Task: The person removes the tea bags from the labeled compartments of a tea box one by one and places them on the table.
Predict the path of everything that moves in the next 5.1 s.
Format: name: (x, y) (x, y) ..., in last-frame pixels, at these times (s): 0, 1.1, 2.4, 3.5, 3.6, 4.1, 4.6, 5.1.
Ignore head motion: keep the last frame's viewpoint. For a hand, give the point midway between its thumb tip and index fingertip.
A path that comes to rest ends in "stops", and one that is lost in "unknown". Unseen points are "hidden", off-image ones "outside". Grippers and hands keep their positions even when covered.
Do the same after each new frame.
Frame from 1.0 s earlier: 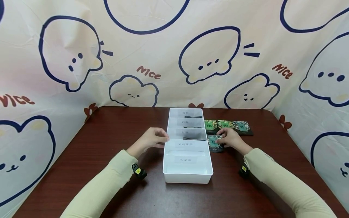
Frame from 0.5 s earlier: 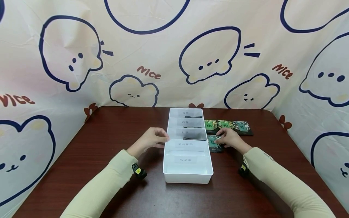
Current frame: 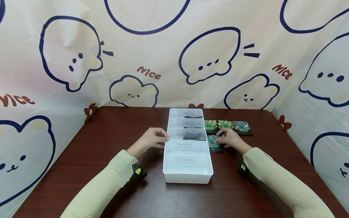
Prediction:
red tea bag: hidden hidden hidden (200, 128) (201, 125) (214, 126) (230, 130) (234, 138)
right hand: (212, 139) (199, 137) (199, 143) (204, 120) (206, 117) (217, 115) (232, 120) (236, 127)

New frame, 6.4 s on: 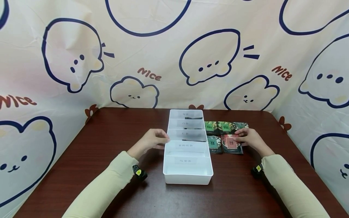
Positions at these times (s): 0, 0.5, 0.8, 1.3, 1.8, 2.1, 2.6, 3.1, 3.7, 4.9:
right hand: (230, 136) (229, 138) (229, 138) (228, 139) (229, 138) (229, 131) (211, 125) (200, 140) (198, 143) (206, 126)

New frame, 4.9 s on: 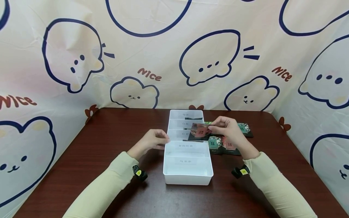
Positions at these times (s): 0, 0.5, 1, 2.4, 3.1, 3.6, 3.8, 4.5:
red tea bag: (200, 131) (220, 122) (239, 125) (250, 145) stops
right hand: (206, 127) (226, 113) (243, 116) (248, 136) (248, 139) (247, 140) (246, 140) (247, 136)

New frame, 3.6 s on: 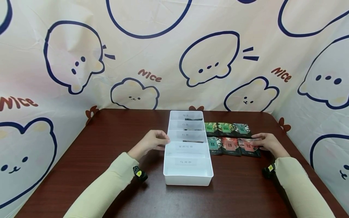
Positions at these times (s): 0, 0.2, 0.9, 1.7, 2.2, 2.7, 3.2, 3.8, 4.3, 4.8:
red tea bag: (193, 142) (193, 142) (193, 142) (193, 142) (193, 142) (193, 141) (194, 141) (196, 139) (203, 132) (217, 135)
right hand: (247, 140) (246, 141) (247, 136) (206, 131) (197, 143) (196, 144) (197, 144) (199, 140) (208, 129) (222, 127)

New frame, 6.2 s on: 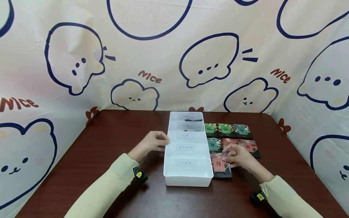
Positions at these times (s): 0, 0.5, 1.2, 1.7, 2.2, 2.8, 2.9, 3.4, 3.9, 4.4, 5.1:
right hand: (218, 155) (217, 159) (217, 161) (216, 161) (216, 160) (210, 129) (207, 126) (200, 126) (198, 130) stops

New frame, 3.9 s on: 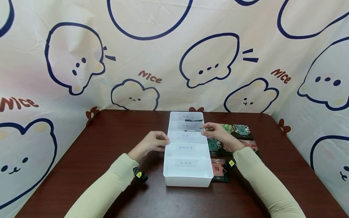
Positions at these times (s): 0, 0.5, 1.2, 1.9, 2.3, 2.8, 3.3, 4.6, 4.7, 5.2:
white tea bag: (193, 131) (193, 130) (195, 130) (198, 122) (211, 124) (226, 134) (237, 151) (239, 169) stops
right hand: (198, 130) (195, 132) (197, 132) (203, 121) (215, 119) (230, 128) (238, 142) (238, 161) stops

